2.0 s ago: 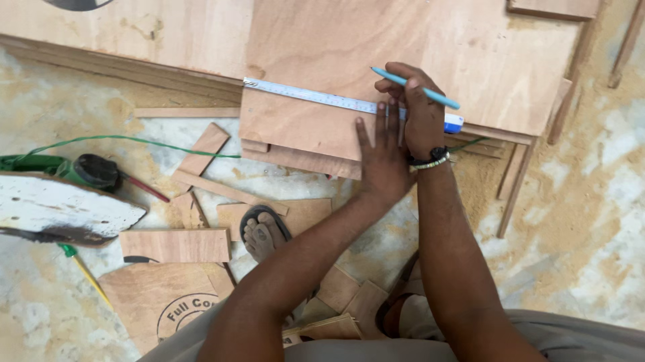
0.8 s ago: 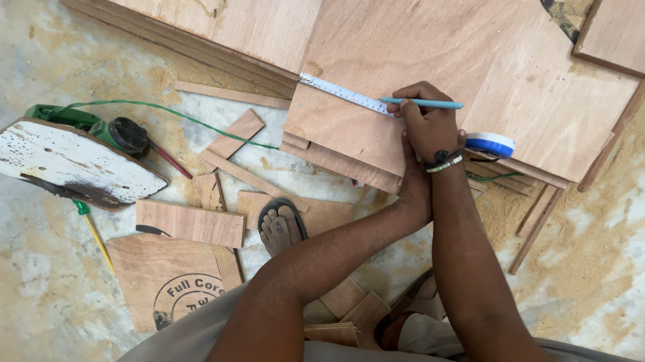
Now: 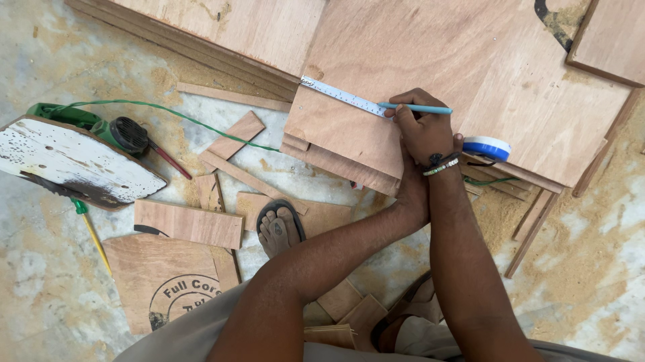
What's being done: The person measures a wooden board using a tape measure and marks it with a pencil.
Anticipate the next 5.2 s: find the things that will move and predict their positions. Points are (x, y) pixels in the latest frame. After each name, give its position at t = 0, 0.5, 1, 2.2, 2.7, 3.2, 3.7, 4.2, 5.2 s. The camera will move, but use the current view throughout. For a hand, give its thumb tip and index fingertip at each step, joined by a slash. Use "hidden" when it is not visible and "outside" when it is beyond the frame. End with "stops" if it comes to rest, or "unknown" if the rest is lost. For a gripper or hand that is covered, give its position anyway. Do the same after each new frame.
light blue pencil: (415, 108) (423, 107) (420, 108) (424, 103) (487, 142) (447, 134) (527, 136) (478, 155) (497, 149)
blue and white tape measure: (383, 112) (388, 115) (386, 113) (393, 114) (405, 119) (381, 57) (416, 113) (382, 119) (385, 121)
left hand: (404, 139)/(445, 142) (448, 195)/(456, 154) (397, 158)/(445, 143) (453, 184)/(459, 145) (448, 190)/(459, 136) (416, 100)/(401, 118) (369, 115)/(339, 120) (349, 117)/(329, 100) (334, 109)/(320, 99)
right hand: (401, 106)/(394, 103) (409, 105)/(400, 102) (407, 107)/(398, 105) (414, 100)/(408, 94) (466, 147)/(466, 140) (431, 128)/(431, 130) (511, 116)/(533, 103) (459, 141)/(470, 144) (506, 144)/(483, 125)

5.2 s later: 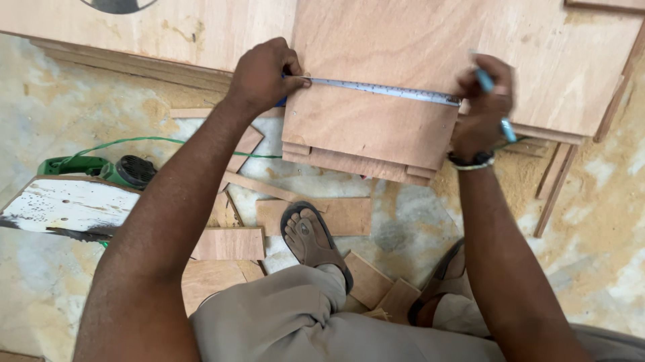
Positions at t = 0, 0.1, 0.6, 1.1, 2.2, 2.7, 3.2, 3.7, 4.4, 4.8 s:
light blue pencil: (493, 97) (447, 106) (415, 103) (412, 103) outside outside (503, 100) (531, 106) stops
blue and white tape measure: (367, 87) (364, 88) (360, 83) (361, 83) (357, 72) (365, 69) (377, 70) stops
left hand: (309, 87)/(293, 80) (310, 86)/(293, 79) (305, 85)/(289, 76) (306, 85)/(290, 77) (299, 66)/(302, 54) (314, 63)/(308, 63) (328, 60)/(321, 56) (328, 62)/(322, 57) (331, 68)/(324, 63) (331, 67)/(333, 62)
right hand: (502, 90)/(474, 71) (466, 94)/(431, 84) (388, 93)/(394, 93) (386, 95)/(394, 97) outside outside (481, 73)/(486, 74) (503, 61)/(491, 86) stops

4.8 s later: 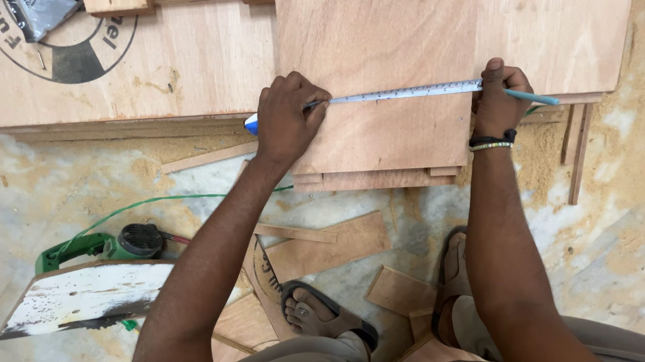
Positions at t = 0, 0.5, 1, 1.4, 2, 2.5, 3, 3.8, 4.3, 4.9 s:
light blue pencil: (527, 96) (523, 96) (443, 118) (435, 104) (431, 108) (430, 108) (431, 108) (431, 108) (441, 106) (423, 110)
right hand: (496, 57)/(488, 80) (490, 62)/(484, 84) (430, 96)/(425, 103) (405, 100)/(413, 98) (400, 103)/(410, 106) (400, 103)/(409, 105) (403, 104)/(410, 105) (403, 106)/(411, 107) (413, 104)/(416, 109) (400, 104)/(408, 105)

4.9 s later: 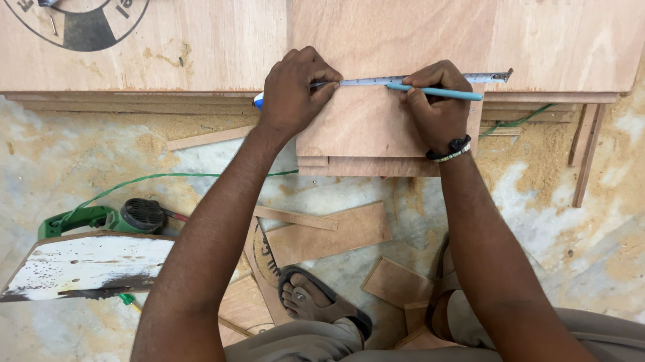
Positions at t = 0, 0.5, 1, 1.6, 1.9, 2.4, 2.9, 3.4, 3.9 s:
light blue pencil: (434, 92) (435, 93) (435, 92) (454, 88) (450, 92) (448, 93) (446, 93) (447, 93) (440, 93)
right hand: (411, 85)/(420, 86) (412, 85)/(420, 88) (414, 86)/(421, 87) (438, 83)/(441, 81) (425, 83)/(434, 84) (423, 85)/(433, 88) (424, 85)/(432, 88) stops

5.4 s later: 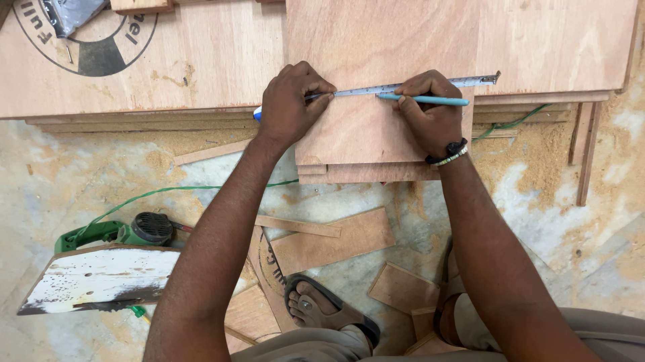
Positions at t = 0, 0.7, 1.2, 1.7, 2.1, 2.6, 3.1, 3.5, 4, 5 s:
light blue pencil: (422, 99) (451, 97) (588, 15) (606, 131) (617, 208) (514, 121) (527, 118) (532, 118) stops
blue and white tape measure: (376, 89) (377, 88) (379, 89) (373, 97) (384, 97) (389, 106) (394, 109) stops
left hand: (331, 98)/(330, 95) (332, 97)/(330, 93) (331, 97)/(331, 92) (332, 104)/(331, 101) (335, 108)/(334, 104) (342, 109)/(341, 105) (344, 113)/(342, 108) stops
right hand: (402, 96)/(410, 97) (436, 99)/(441, 98) outside/(595, 9) outside (595, 189)/(587, 166) (488, 102)/(494, 101) (496, 104)/(501, 106) stops

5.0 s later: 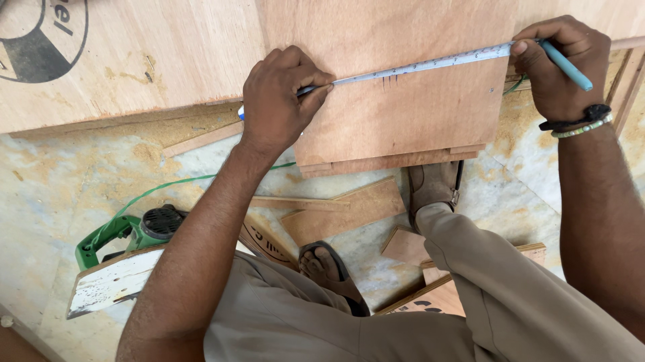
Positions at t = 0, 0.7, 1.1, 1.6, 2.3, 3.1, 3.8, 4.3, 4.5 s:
light blue pencil: (563, 64) (559, 60) (557, 57) (553, 56) (554, 55) (555, 59) (554, 59) (606, 35) (572, 67)
right hand: (516, 42)/(519, 46) (513, 42)/(517, 43) (518, 37)/(522, 33) (516, 39)/(515, 37) (514, 40)/(516, 38) (513, 43)/(518, 44) (513, 45)/(515, 40) (628, 33)/(579, 10) (638, 47)/(549, 50)

